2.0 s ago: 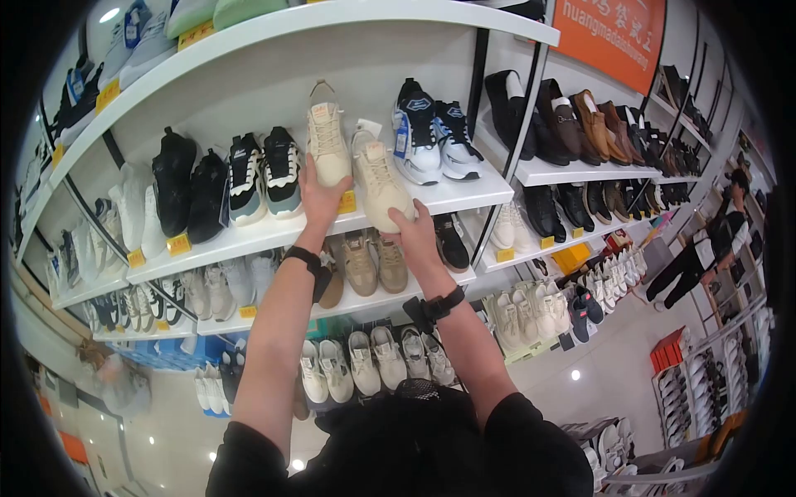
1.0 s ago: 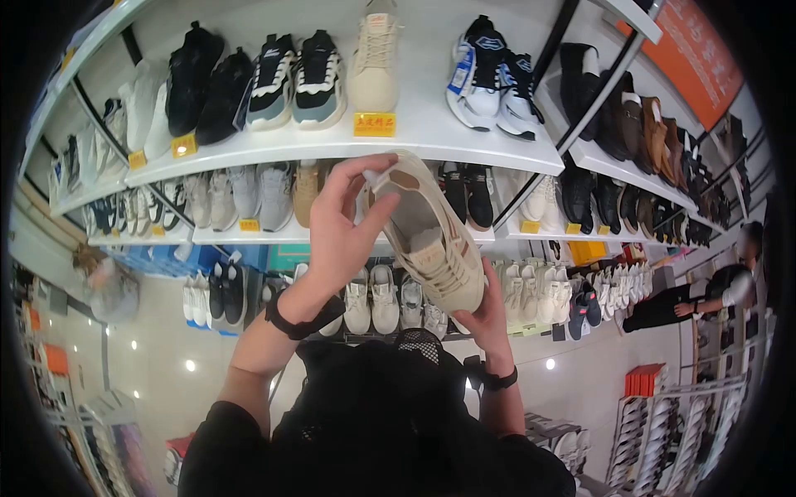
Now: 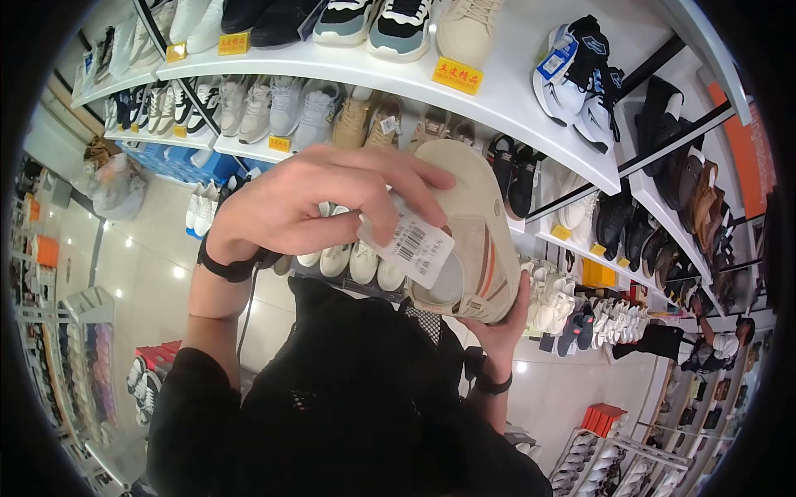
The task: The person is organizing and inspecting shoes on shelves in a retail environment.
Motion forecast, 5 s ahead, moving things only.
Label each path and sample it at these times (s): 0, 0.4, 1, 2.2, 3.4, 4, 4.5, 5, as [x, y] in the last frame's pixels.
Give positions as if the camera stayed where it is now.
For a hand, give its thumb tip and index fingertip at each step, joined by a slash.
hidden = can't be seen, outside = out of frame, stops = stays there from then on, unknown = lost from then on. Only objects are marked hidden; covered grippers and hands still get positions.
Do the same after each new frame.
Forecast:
beige lace-up sneaker: [466, 230] [469, 229] [476, 226] [522, 77] [523, 41] [534, 55] stops
beige lace-up sneaker: [469, 25] [469, 25] [469, 25] [489, 4] [488, 7] [490, 6] [487, 9] [487, 12]
blue, white and black running shoe with blue tag: [568, 71] [568, 71] [568, 71] [568, 71] [568, 71] [569, 60] [592, 62] [498, 144]
left hand: [374, 222]/[373, 241] [384, 236]/[394, 257] [390, 239]/[406, 253] [483, 59]/[458, 8] [484, 61]/[463, 14] [484, 65]/[476, 23] [484, 64]/[480, 24] [437, 148]/[482, 147]
right hand: [452, 316]/[519, 264] [455, 315]/[523, 266] [459, 314]/[527, 268] [520, 96]/[544, 97] [498, 62]/[527, 50] [556, 67]/[607, 76] [588, 64]/[619, 76] [500, 256]/[558, 183]

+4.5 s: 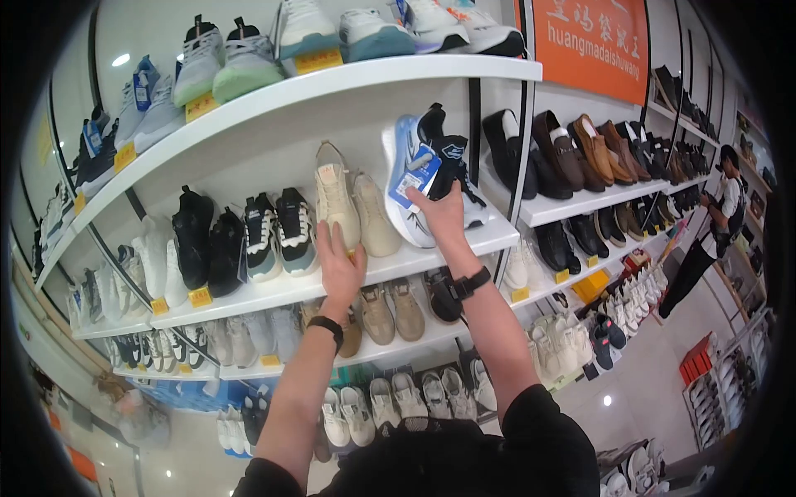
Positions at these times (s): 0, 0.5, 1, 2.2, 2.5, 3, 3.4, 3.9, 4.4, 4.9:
blue, white and black running shoe with blue tag: [420, 174] [388, 297] [382, 314] [420, 325] [415, 331] [404, 339] [407, 330] [404, 288] [418, 192] [425, 183]
left hand: [356, 242]/[334, 219] [342, 327]/[370, 307] [338, 364]/[363, 327] [441, 371]/[409, 330] [437, 383]/[398, 342] [425, 390]/[393, 352] [418, 389]/[364, 343] [427, 342]/[365, 291] [436, 218]/[409, 197] [434, 200]/[409, 187]
right hand: [409, 188]/[440, 168] [406, 366]/[429, 293] [430, 373]/[423, 334] [448, 387]/[451, 349] [449, 393]/[452, 349] [450, 395]/[441, 357] [435, 394]/[447, 340] [416, 362]/[447, 304] [436, 246]/[462, 208] [596, 385]/[610, 371]

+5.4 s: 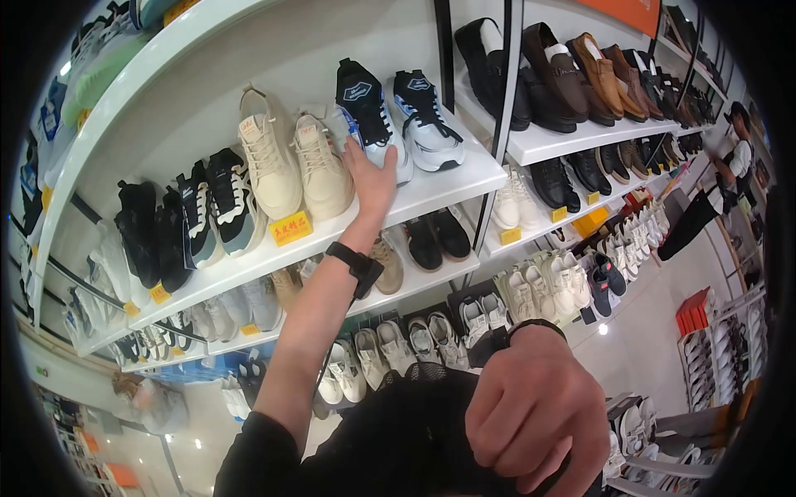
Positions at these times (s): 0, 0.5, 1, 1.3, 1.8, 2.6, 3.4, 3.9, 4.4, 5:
blue, white and black running shoe: [428, 121] [429, 117] [447, 124] [488, 178] [360, 264] [349, 274] [375, 257] [380, 267] [380, 297] [374, 314]
left hand: [395, 146]/[347, 133] [403, 154]/[354, 130] [403, 150]/[353, 129] [410, 195]/[362, 164] [336, 348]/[334, 284] [330, 355]/[304, 353] [348, 340]/[319, 345] [356, 362]/[323, 323] [294, 342]/[305, 332] [309, 379]/[307, 362]
right hand: [533, 484]/[545, 486] [426, 148]/[446, 100] [445, 177]/[472, 140] [490, 270]/[536, 222] [440, 357]/[414, 295] [398, 342]/[401, 322] [425, 334]/[426, 338] [430, 346]/[460, 333] [426, 364]/[450, 341] [415, 394]/[423, 321]

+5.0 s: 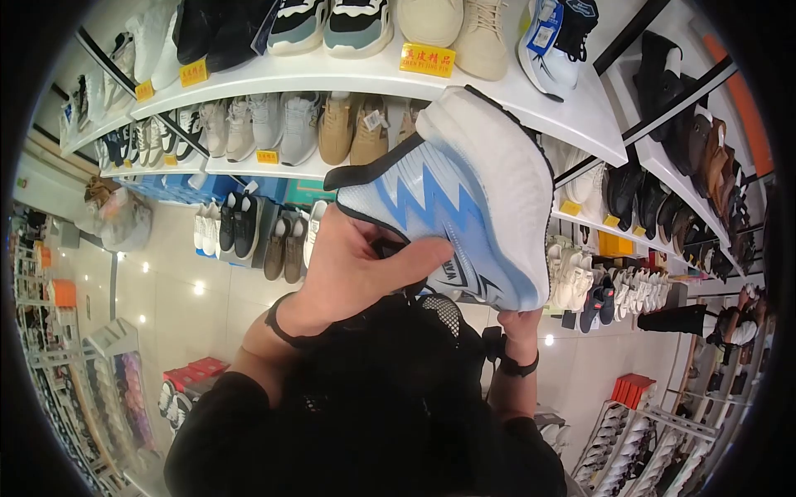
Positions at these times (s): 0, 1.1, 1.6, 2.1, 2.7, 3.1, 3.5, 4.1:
blue, white and black running shoe with blue tag: [556, 43] [556, 43] [556, 43] [559, 39] [549, 35] [563, 38] [578, 46] [574, 44]
blue, white and black running shoe: [458, 201] [453, 220] [610, 148] [603, 88] [608, 73] [607, 73] [614, 80] [607, 82]
left hand: [442, 241]/[441, 215] [421, 222]/[419, 236] [491, 143]/[497, 107] [581, 71]/[529, 17] [565, 67]/[529, 21] [583, 72]/[549, 27] [588, 76]/[544, 27] [589, 88]/[548, 28]
right hand: [498, 311]/[515, 237] [472, 312]/[571, 272] [608, 231]/[640, 207] [623, 113]/[630, 123] [600, 109]/[628, 103] [598, 103]/[623, 97] [598, 102]/[630, 98] [607, 101]/[636, 100]

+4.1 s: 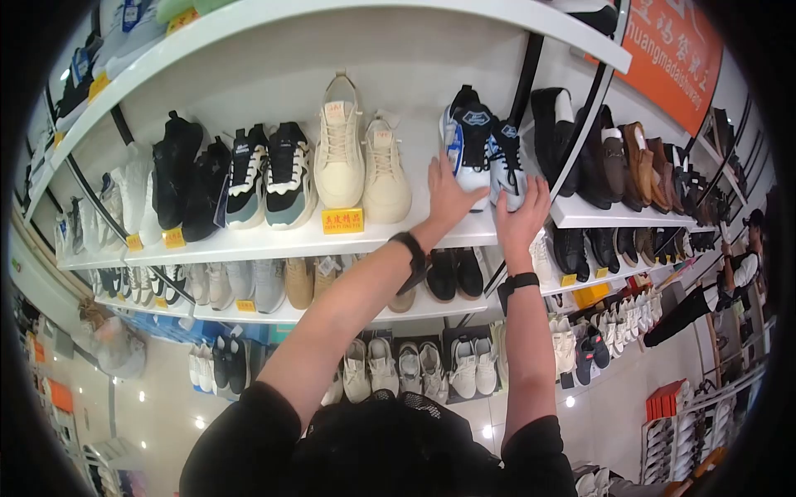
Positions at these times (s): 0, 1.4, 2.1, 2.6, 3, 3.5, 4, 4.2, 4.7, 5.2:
beige lace-up sneaker: [386, 170] [388, 162] [401, 158] [403, 159] [405, 173] stops
beige lace-up sneaker: [340, 144] [345, 135] [362, 132] [369, 130] [366, 137] [366, 137] [366, 137] [366, 137] [366, 137] [360, 124]
black, cream and teal sneaker: [246, 176] [246, 176] [246, 176] [246, 176] [246, 176] [249, 164] [254, 166] stops
left hand: [490, 180]/[441, 139] [363, 181]/[322, 145] [380, 178]/[336, 141] [384, 179]/[339, 140] [347, 222]/[321, 191] [257, 202]/[236, 173] [256, 215]/[242, 179] [261, 210]/[247, 175] [266, 210]/[253, 175] [264, 210]/[253, 177]
right hand: [507, 185]/[533, 170] [374, 208]/[401, 168] [389, 203]/[414, 165] [395, 198]/[417, 165] [400, 217]/[406, 195] [266, 223]/[286, 175] [265, 226]/[281, 195] [272, 216]/[290, 188] [278, 214]/[292, 190] [333, 175]/[363, 121]

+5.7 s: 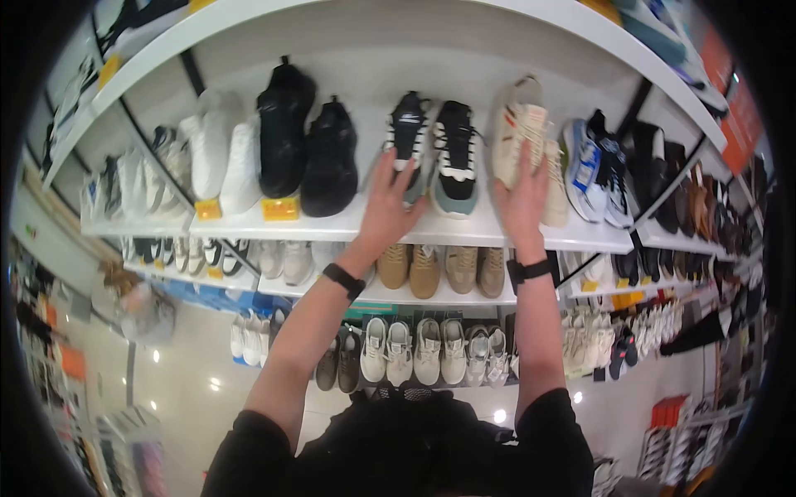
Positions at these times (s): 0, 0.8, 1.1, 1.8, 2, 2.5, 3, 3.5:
all-black sneaker: [285, 129] [280, 122] [289, 119] [300, 119] [293, 126] [289, 132] stops
all-black sneaker: [330, 159] [321, 159] [326, 155] [333, 157] [331, 158] [323, 160] [317, 160] [311, 166]
left hand: [419, 195]/[414, 158] [291, 170]/[251, 146] [298, 166]/[257, 142] [309, 170]/[267, 141] [302, 181]/[256, 152] [281, 252]/[257, 225] [306, 472]/[304, 463] [210, 291]/[200, 276]
right hand: [498, 179]/[527, 137] [311, 218]/[337, 164] [306, 207]/[324, 159] [316, 208]/[327, 167] [313, 210]/[331, 169] [316, 209]/[331, 170] [315, 211]/[326, 176] [215, 237]/[215, 196]

